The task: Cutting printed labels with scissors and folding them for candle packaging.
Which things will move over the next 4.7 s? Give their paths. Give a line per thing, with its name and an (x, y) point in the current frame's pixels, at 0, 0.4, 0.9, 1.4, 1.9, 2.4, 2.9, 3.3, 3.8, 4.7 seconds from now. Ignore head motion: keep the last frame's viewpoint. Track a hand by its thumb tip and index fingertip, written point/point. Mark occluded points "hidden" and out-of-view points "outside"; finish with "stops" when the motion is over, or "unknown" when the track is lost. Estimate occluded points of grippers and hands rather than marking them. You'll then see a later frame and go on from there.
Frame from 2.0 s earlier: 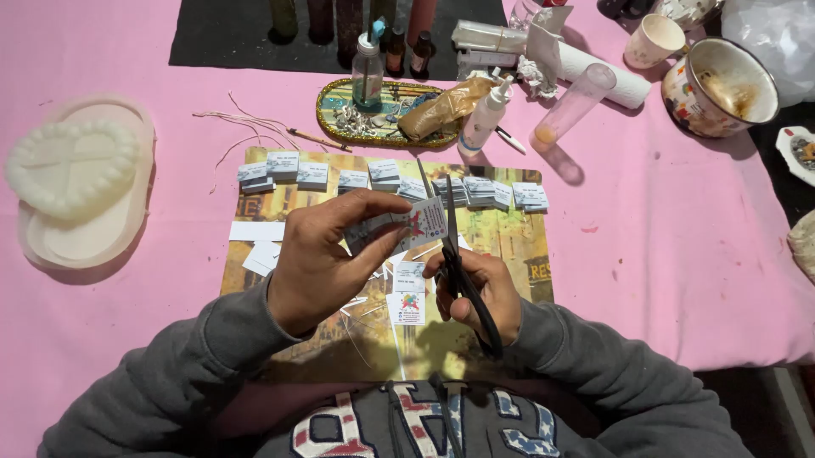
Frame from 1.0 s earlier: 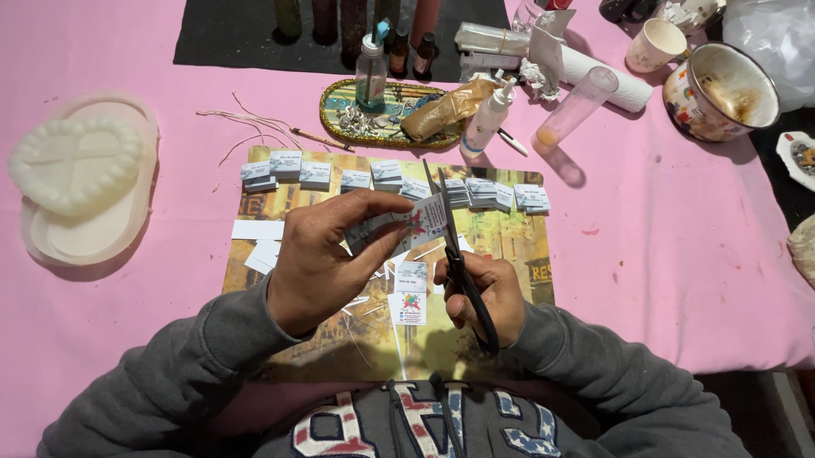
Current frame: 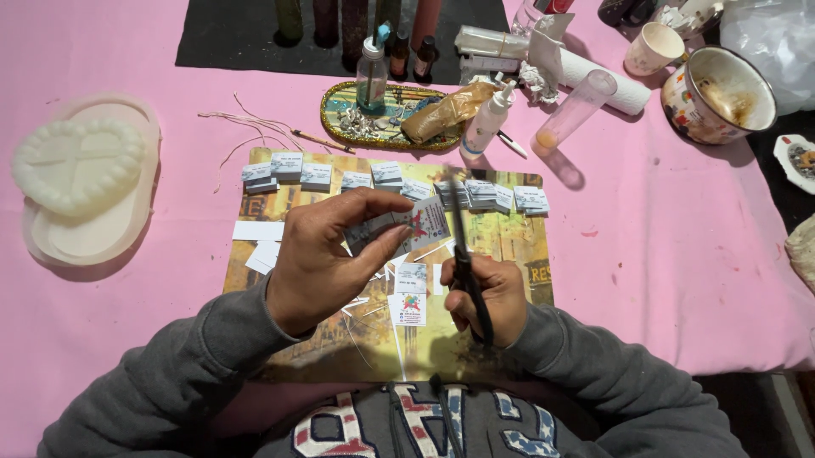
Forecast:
black-handled scissors: (463, 265) (502, 235) (473, 253) (469, 252) (456, 262) stops
printed paper label: (399, 226) (408, 272) (408, 240) (396, 228) (397, 214) (401, 217) stops
left hand: (402, 235)/(406, 206) (410, 276)/(425, 230) (419, 253)/(413, 207) (397, 241)/(393, 198) (396, 221)/(403, 190) (400, 224)/(407, 194) (403, 226)/(410, 198) stops
right hand: (452, 302)/(445, 284) (447, 267)/(465, 235) (442, 279)/(440, 257) (443, 279)/(442, 258) (464, 304)/(431, 270) stops

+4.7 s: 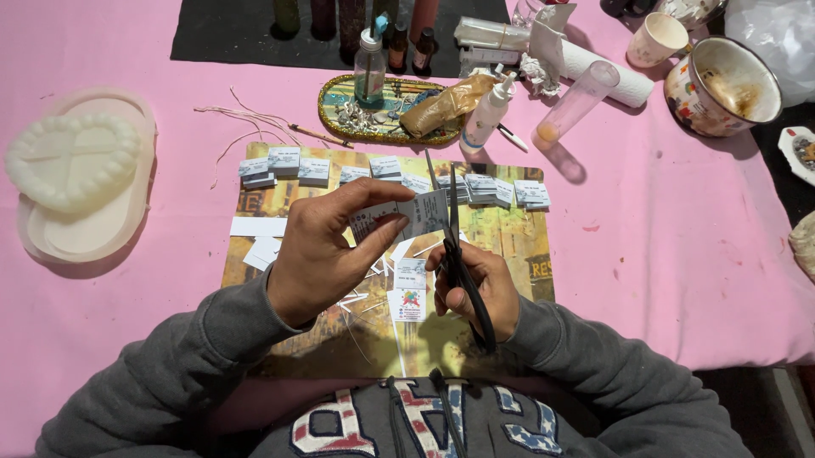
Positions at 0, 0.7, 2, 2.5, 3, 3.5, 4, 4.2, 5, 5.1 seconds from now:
black-handled scissors: (455, 257) (455, 257) (459, 258) (468, 271) (441, 299) (428, 299) (412, 311) stops
printed paper label: (399, 218) (400, 217) (401, 221) (390, 223) (399, 226) (411, 213) (419, 201) (425, 206) stops
left hand: (401, 227)/(410, 196) (400, 225)/(410, 195) (403, 230)/(413, 199) (390, 229)/(389, 191) (384, 225)/(384, 199) (381, 215)/(385, 197) (382, 199)/(389, 185) (408, 233)/(418, 212) (406, 230)/(409, 213) (406, 229)/(409, 213)
right hand: (460, 301)/(431, 265) (460, 301)/(433, 268) (445, 296)/(443, 280) (455, 300)/(471, 265) (467, 319)/(454, 277) (457, 297)/(450, 275) (463, 222)/(468, 204) (424, 232)/(438, 174) (432, 223)/(433, 194) (432, 223)/(432, 193)

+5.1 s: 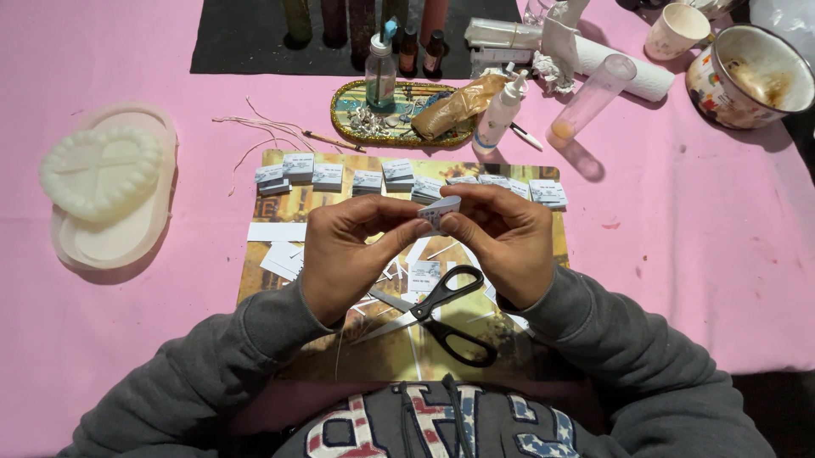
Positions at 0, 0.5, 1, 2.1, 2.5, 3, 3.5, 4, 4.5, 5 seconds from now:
printed paper label: (439, 212) (438, 217) (437, 218) (436, 222) (434, 220) (412, 222) (426, 239) (429, 253) (417, 240) (430, 252)
left hand: (420, 229)/(422, 213) (419, 228)/(423, 215) (418, 230)/(420, 217) (419, 231)/(418, 221) (416, 229)/(413, 217) (419, 230)/(420, 213) (417, 252)/(415, 247) (421, 255)/(416, 250) (398, 232)/(396, 233) (423, 249)/(422, 245)
right hand: (447, 223)/(446, 193) (450, 223)/(450, 198) (446, 222)/(446, 204) (453, 211)/(454, 210) (457, 212)/(452, 228) (437, 232)/(442, 223) (437, 253)/(437, 240) (444, 255)/(449, 249) (475, 233)/(478, 227) (445, 249)/(446, 241)

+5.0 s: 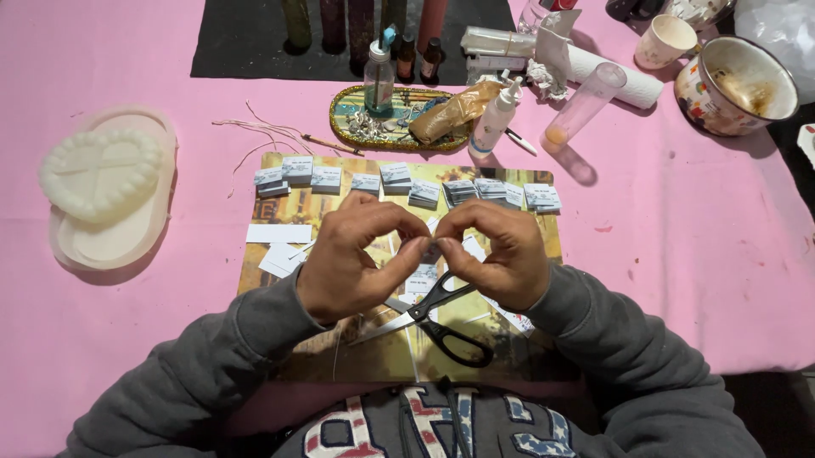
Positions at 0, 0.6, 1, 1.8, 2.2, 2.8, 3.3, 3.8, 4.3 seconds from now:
black-handled scissors: (425, 313) (425, 313) (425, 313) (425, 313) (419, 308) (355, 300) (340, 296) (355, 327) (355, 327)
printed paper label: (429, 251) (436, 245) (497, 212) (509, 234) stops
printed paper label: (420, 284) (420, 284) (420, 284) (420, 284) (420, 284) (420, 284) (420, 284) (409, 300) (404, 297)
printed paper label: (514, 317) (514, 317) (514, 317) (500, 309) (503, 308) (502, 312) (490, 291) (517, 325) (469, 302)
left hand: (422, 247)/(422, 243) (442, 278)/(445, 217) (427, 241)/(409, 185) (371, 330)/(376, 298) (347, 308)/(349, 296) (295, 256)/(291, 258) (305, 241)/(288, 240) (410, 295)/(433, 292) (404, 288)/(423, 276)
right hand: (443, 248)/(444, 239) (456, 216)/(450, 219) (503, 192)/(502, 189) (502, 306)/(515, 284) (494, 312)/(515, 283) (502, 318)/(513, 292) (477, 294)/(474, 276) (539, 318)/(540, 303) (469, 342)/(485, 291)

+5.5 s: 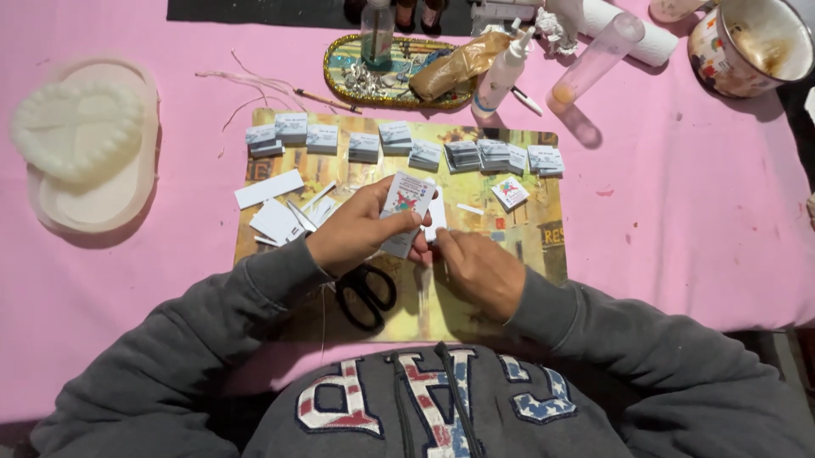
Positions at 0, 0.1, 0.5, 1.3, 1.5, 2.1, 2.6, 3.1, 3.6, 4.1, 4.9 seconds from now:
black-handled scissors: (354, 285) (354, 285) (354, 285) (354, 285) (349, 288) (366, 286) (487, 274) (473, 226) stops
printed paper label: (404, 214) (403, 221) (403, 245) (371, 165) (370, 162) (369, 167) (354, 163) (364, 171) (370, 169) stops
printed paper label: (436, 233) (439, 246) (483, 239) (413, 184) (412, 184) (424, 179) (417, 180) (422, 186) stops
left hand: (418, 216)/(425, 206) (415, 222)/(426, 211) (420, 227)/(431, 218) (404, 191)/(402, 177) (404, 187)/(403, 169) (411, 189)/(411, 182) (401, 188)/(405, 188) (404, 194)/(408, 192) stops
right hand: (451, 264)/(440, 233) (462, 269)/(446, 230) (493, 232)/(474, 215) (437, 231)/(417, 206) (388, 322)/(362, 289) (392, 324)/(387, 292) (511, 301)/(483, 268) (492, 274)/(443, 229) (482, 280)/(446, 234) stops

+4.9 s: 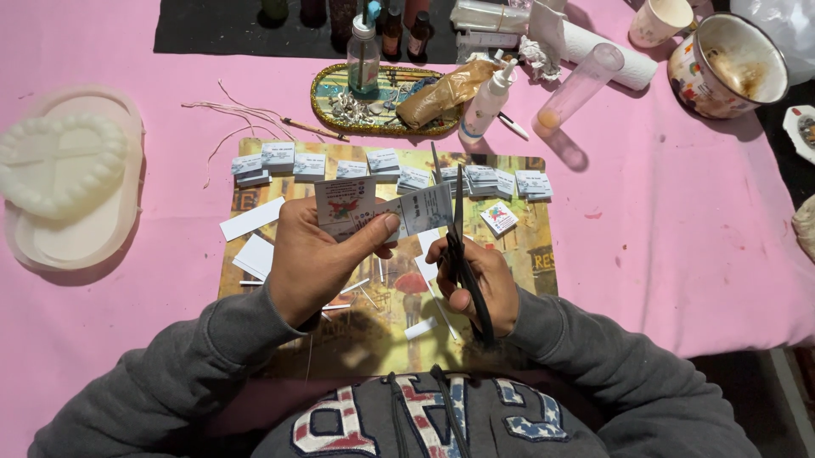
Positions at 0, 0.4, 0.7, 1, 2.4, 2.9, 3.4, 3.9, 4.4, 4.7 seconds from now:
black-handled scissors: (458, 252) (459, 252) (458, 252) (458, 252) (509, 220) (439, 280) (441, 271) stops
printed paper label: (345, 205) (342, 204) (341, 203) (341, 203) (364, 220) (333, 202) (337, 207) (338, 208) (333, 208) (330, 204)
printed paper label: (405, 214) (404, 212) (404, 212) (404, 212) (419, 224) (398, 210) stops
left hand: (389, 223)/(391, 223) (387, 221)/(390, 219) (386, 222)/(389, 219) (386, 221)/(389, 220) (408, 244)/(408, 223) (380, 217)/(381, 212) (387, 222)/(392, 208) (387, 223)/(392, 210) (384, 222)/(387, 209) (382, 220)/(385, 208)
right hand: (462, 302)/(433, 259) (459, 300)/(437, 262) (458, 297)/(437, 268) (453, 290)/(438, 273) (449, 256)/(467, 233) (455, 336)/(415, 285) (452, 326)/(419, 287) (449, 323)/(421, 283) (450, 321)/(423, 289) (446, 317)/(427, 287)

